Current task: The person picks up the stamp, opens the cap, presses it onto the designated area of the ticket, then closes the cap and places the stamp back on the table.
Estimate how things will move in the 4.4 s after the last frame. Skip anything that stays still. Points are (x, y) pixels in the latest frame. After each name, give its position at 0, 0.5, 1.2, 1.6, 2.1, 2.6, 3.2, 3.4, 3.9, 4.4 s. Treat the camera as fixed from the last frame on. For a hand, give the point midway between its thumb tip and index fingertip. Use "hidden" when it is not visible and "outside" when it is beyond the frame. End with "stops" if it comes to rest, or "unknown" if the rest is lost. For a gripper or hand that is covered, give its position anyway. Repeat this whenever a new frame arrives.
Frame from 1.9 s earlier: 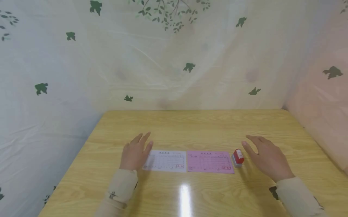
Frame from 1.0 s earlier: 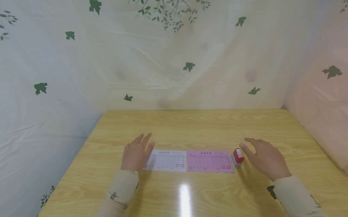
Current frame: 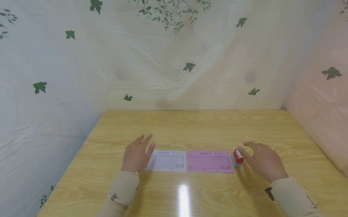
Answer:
right hand: (242, 147) (242, 150) (242, 152) (240, 152) (240, 153) (239, 154) (237, 158) stops

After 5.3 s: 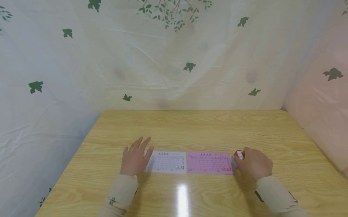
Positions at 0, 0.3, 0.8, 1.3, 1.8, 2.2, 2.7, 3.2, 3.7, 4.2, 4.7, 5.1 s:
red and gray stamp: (238, 157) (238, 157) (239, 155) (240, 151) (238, 148) (238, 145) (237, 143) (236, 141) (232, 142) (228, 143) (224, 143) (222, 143)
translucent stamp cap: hidden hidden hidden hidden hidden hidden hidden (229, 144) (224, 144) (219, 145) (216, 145) (214, 145)
right hand: (240, 159) (240, 160) (241, 158) (242, 153) (240, 149) (239, 147) (239, 143) (237, 141) (233, 142) (228, 141) (226, 141) (224, 141)

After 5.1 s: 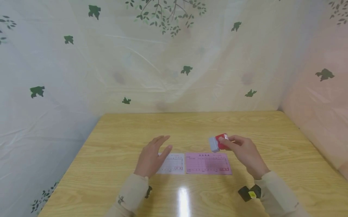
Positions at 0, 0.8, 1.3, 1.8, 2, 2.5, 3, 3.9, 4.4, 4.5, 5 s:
red and gray stamp: (219, 143) (215, 143) (212, 143) (211, 143) (211, 144) (209, 144) (207, 144) (204, 146) (202, 147) stops
translucent stamp cap: (211, 145) (207, 145) (205, 145) (203, 146) (203, 146) (201, 146) (199, 147) (196, 149) (195, 149) (194, 149) (192, 150)
left hand: (171, 141) (176, 142) (181, 143) (186, 145) (187, 146) (190, 147) (193, 148) stops
right hand: (221, 141) (217, 142) (215, 142) (213, 142) (213, 142) (211, 142) (209, 143) (207, 144) (205, 145) stops

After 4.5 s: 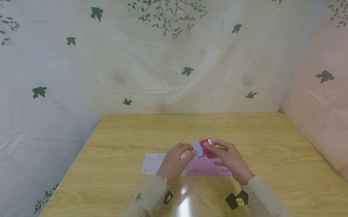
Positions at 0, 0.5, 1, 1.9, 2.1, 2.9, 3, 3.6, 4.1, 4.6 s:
left hand: (196, 149) (195, 151) (195, 154) (197, 158) (197, 157) (195, 160) (195, 160) (196, 159) stops
right hand: (206, 146) (204, 147) (203, 149) stops

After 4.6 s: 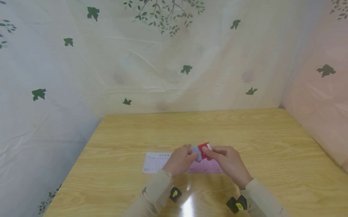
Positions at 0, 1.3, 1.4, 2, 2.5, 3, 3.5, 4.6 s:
translucent stamp cap: (194, 151) (194, 153) (194, 152) (194, 151) (196, 151) (196, 148) (194, 148) (173, 144)
left hand: (199, 159) (198, 161) (198, 161) (196, 158) (200, 156) (199, 154) (197, 153) (176, 149)
right hand: (203, 150) (204, 152) (204, 152) (207, 151) (209, 149) stops

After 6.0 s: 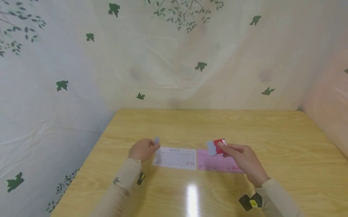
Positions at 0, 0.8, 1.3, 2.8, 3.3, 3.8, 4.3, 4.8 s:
translucent stamp cap: (157, 142) (151, 146) (150, 149) (150, 152) stops
left hand: (157, 146) (151, 152) (149, 156) stops

